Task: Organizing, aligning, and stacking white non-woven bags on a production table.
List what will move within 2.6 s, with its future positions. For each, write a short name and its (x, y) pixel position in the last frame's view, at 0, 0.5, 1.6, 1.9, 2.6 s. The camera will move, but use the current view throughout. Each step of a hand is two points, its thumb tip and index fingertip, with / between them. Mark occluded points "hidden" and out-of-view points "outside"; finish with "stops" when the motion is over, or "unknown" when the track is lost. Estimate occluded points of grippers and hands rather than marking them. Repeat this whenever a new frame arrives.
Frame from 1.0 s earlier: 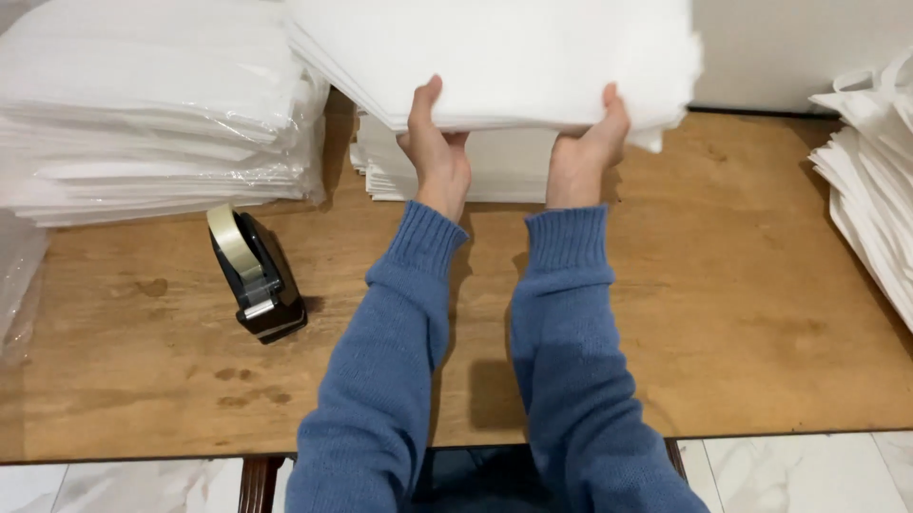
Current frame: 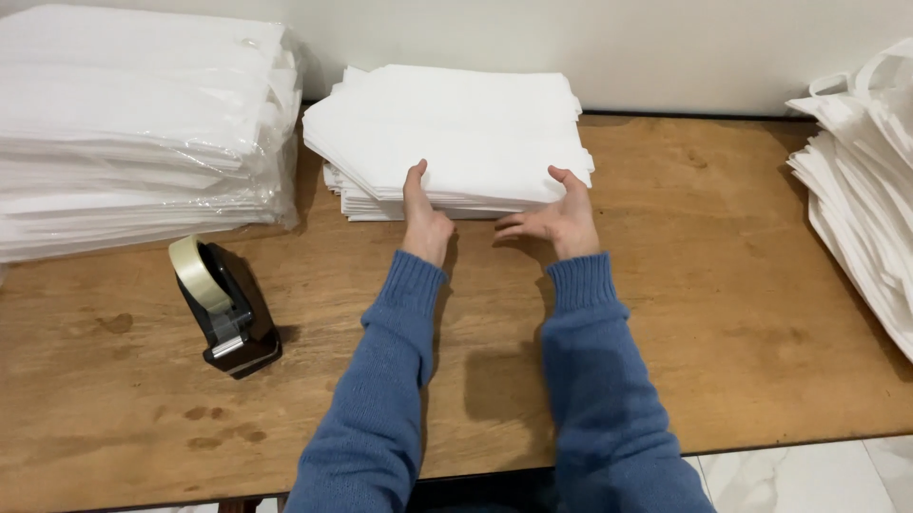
stack of white non-woven bags: (454, 133) (454, 120) (460, 154) (489, 279) (478, 321)
stack of white non-woven bags: (459, 204) (459, 204) (467, 233) (490, 372) (477, 402)
left hand: (421, 164)/(415, 191) (423, 162)/(414, 189) (449, 193)/(434, 217) (477, 319)/(440, 329) (471, 445)/(455, 401)
right hand: (542, 172)/(519, 210) (542, 167)/(529, 203) (518, 194)/(529, 214) (554, 320)/(552, 324) (489, 450)/(486, 420)

